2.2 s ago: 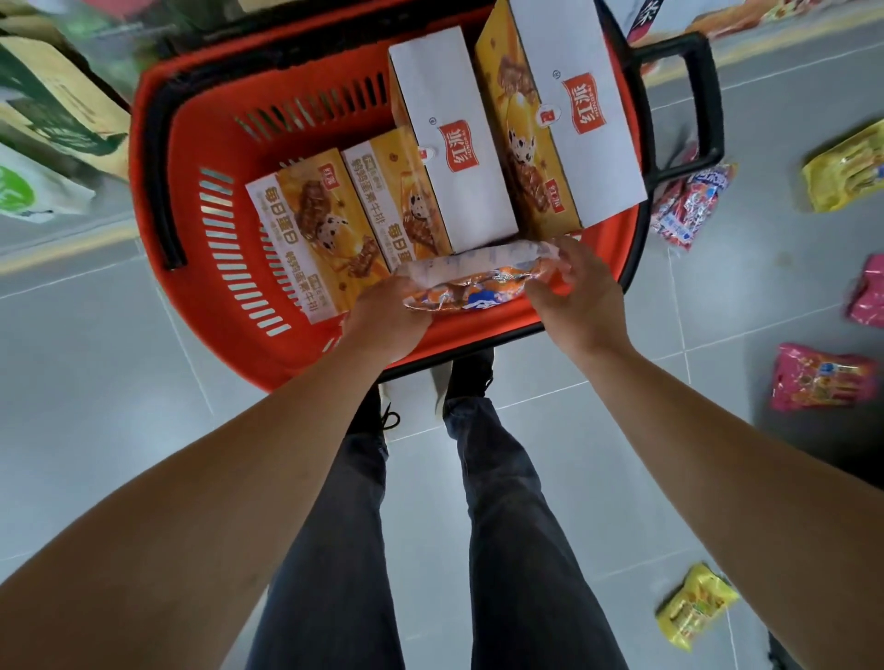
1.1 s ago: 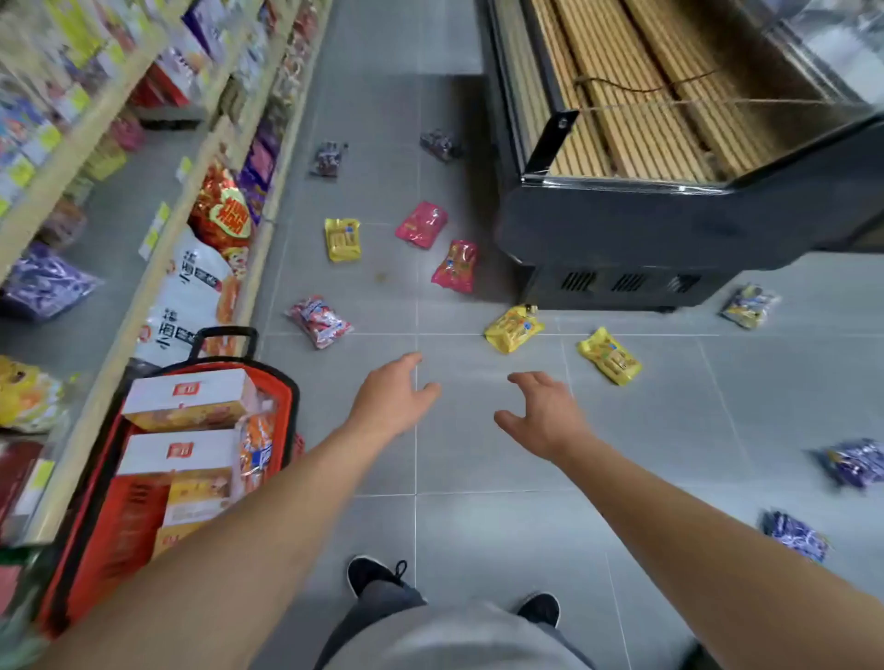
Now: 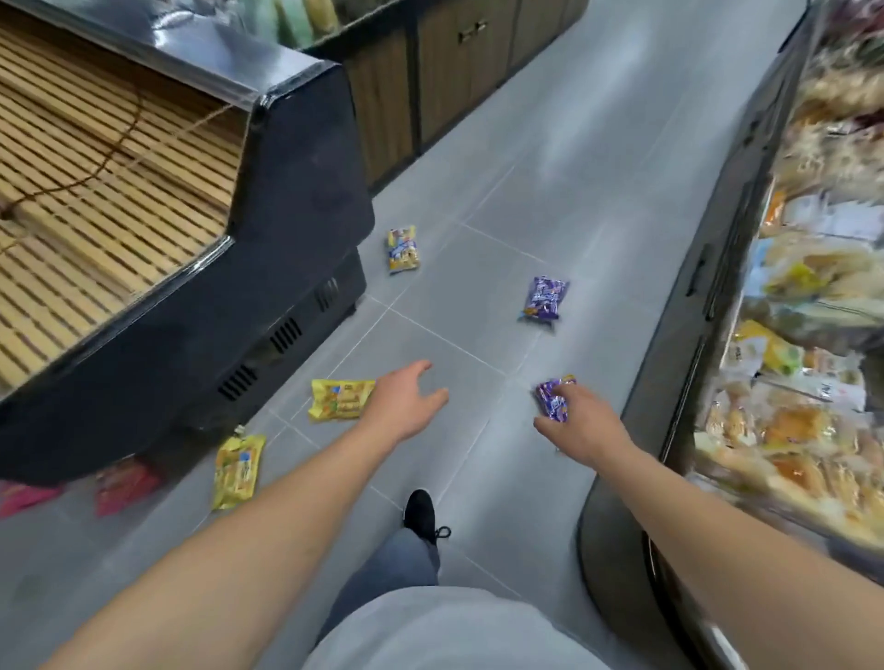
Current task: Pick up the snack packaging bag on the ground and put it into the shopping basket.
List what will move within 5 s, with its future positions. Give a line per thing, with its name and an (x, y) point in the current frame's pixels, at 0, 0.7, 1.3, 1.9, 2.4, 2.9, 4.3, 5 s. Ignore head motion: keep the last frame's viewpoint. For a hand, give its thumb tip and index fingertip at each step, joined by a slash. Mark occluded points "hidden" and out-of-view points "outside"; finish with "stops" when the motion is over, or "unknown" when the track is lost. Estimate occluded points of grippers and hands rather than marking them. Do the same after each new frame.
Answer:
purple candy bag: (555, 398) (555, 398) (555, 398) (555, 398) (569, 408) (573, 369) (436, 463) outside
left hand: (446, 390)/(428, 361) (574, 284)/(568, 272) (599, 295)/(592, 291) (575, 363)/(570, 357) (567, 390)/(561, 387) (569, 348)/(565, 347) (496, 457)/(510, 465) outside
right hand: (536, 419)/(551, 395) (613, 339)/(625, 347) (627, 335)/(635, 351) (588, 394)/(591, 408) (577, 423)/(580, 431) (587, 383)/(588, 392) (384, 497)/(381, 511) outside

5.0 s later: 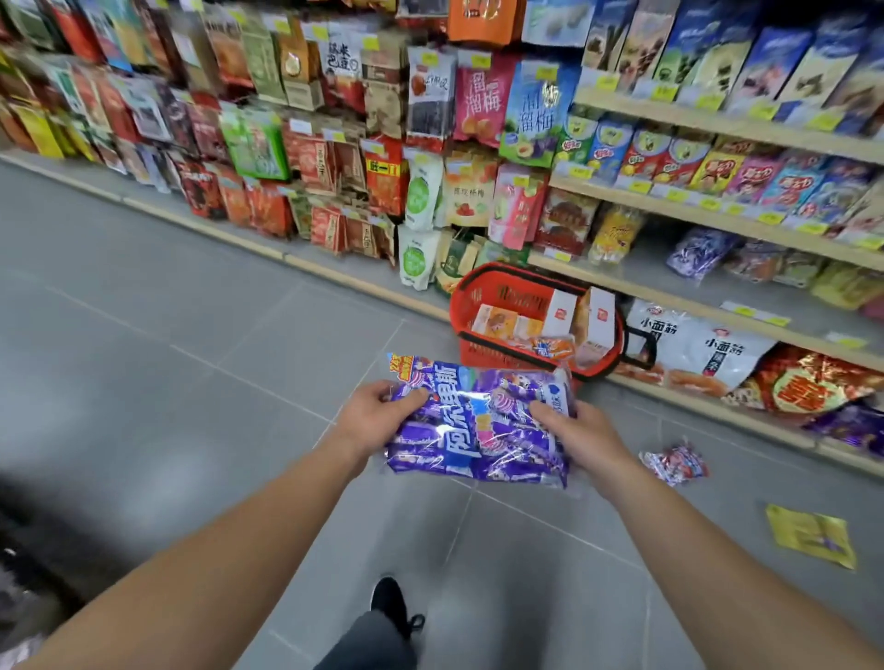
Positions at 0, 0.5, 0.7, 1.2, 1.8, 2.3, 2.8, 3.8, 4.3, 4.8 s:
purple candy bag: (477, 421) (492, 318) (505, 297) (514, 259) (503, 280) (507, 305) (510, 309) (513, 311) (513, 311) hidden
left hand: (428, 393)/(418, 399) (460, 292)/(451, 298) (477, 274)/(466, 281) (490, 246)/(483, 248) (486, 270)/(482, 271) (496, 300)/(490, 300) (502, 317)/(503, 295) (525, 264)/(530, 256) (584, 344)/(613, 346) (608, 627)/outside
right hand: (525, 400)/(530, 406) (529, 309)/(531, 315) (536, 289)/(538, 295) (538, 249)/(545, 264) (522, 283)/(527, 289) (517, 309)/(535, 314) (512, 322)/(526, 303) (533, 280)/(559, 275) (568, 384)/(619, 408) outside

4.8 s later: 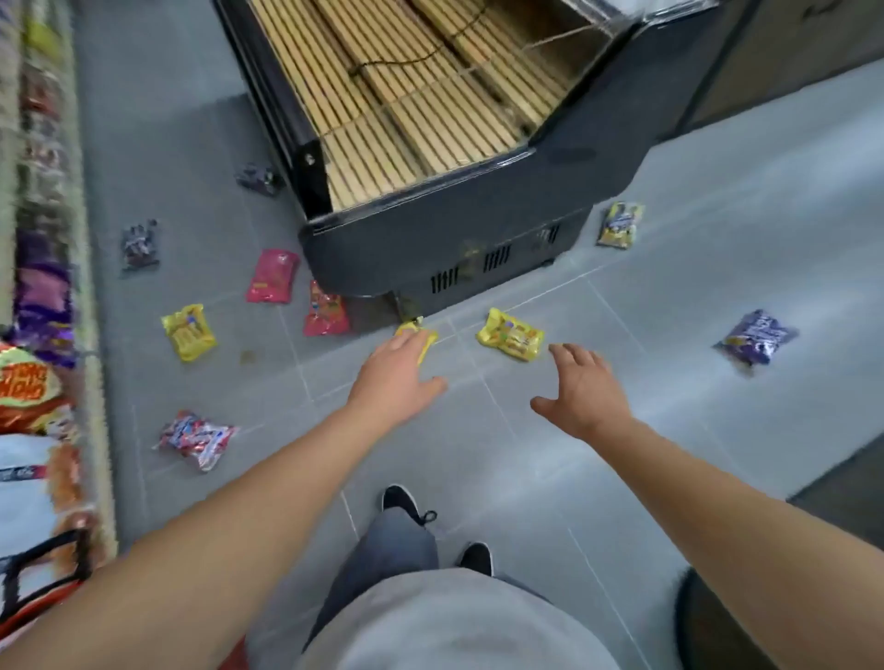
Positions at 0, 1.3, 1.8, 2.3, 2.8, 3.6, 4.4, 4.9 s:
purple candy bag: (757, 337) (757, 337) (757, 337) (757, 337) (764, 340) (762, 345) outside outside
left hand: (444, 379)/(424, 328) outside outside (857, 239)/(844, 233) (786, 322)/(784, 315) (761, 322)/(750, 319) outside outside
right hand: (531, 399)/(556, 347) outside outside (878, 272)/outside (771, 342)/(776, 357) (794, 341)/(791, 352) outside outside

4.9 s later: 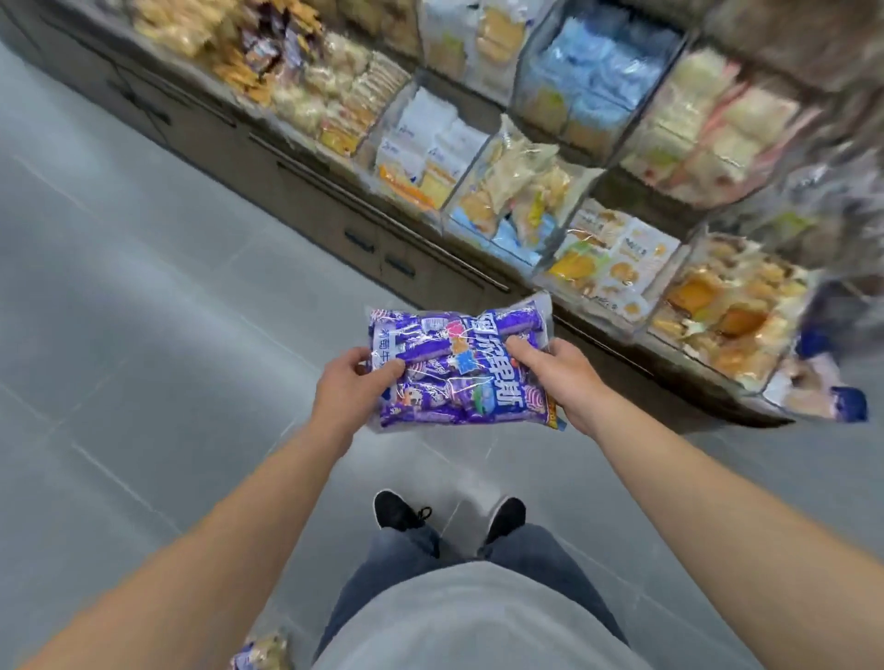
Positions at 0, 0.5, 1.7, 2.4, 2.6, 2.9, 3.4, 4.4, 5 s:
purple candy bag: (463, 366) (869, 590) outside outside outside outside outside outside outside
left hand: (403, 360)/(389, 359) (846, 540)/(804, 507) outside outside outside outside outside outside outside
right hand: (500, 343)/(514, 351) outside outside outside outside outside outside outside outside

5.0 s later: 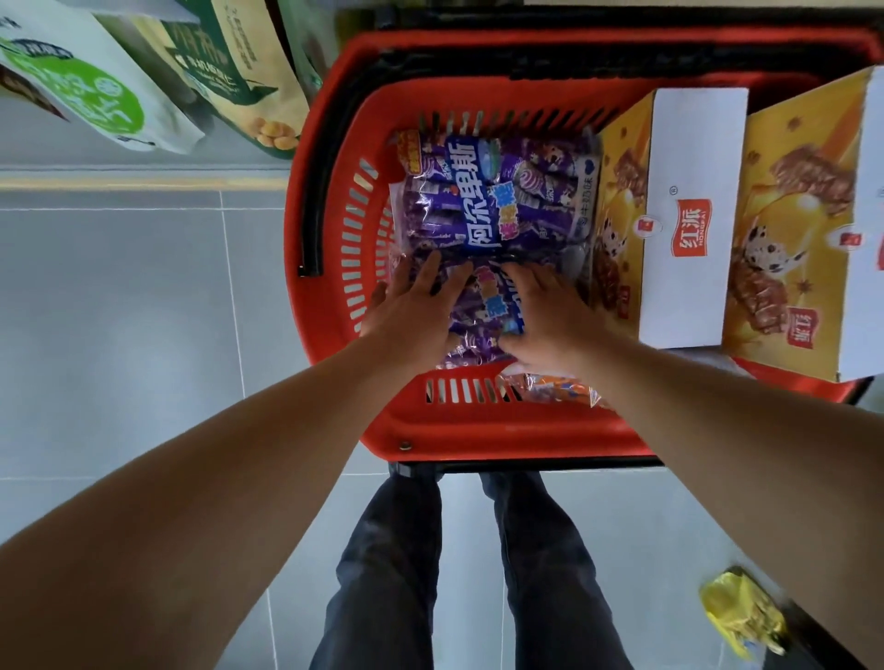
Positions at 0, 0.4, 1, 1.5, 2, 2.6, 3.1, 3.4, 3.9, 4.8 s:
purple candy bag: (481, 307) (515, 335) hidden hidden hidden hidden hidden hidden hidden hidden
left hand: (461, 333)/(465, 254) (470, 362)/(468, 274) unknown
right hand: (498, 338)/(508, 257) (529, 390)/(549, 317) outside outside outside outside outside outside outside outside

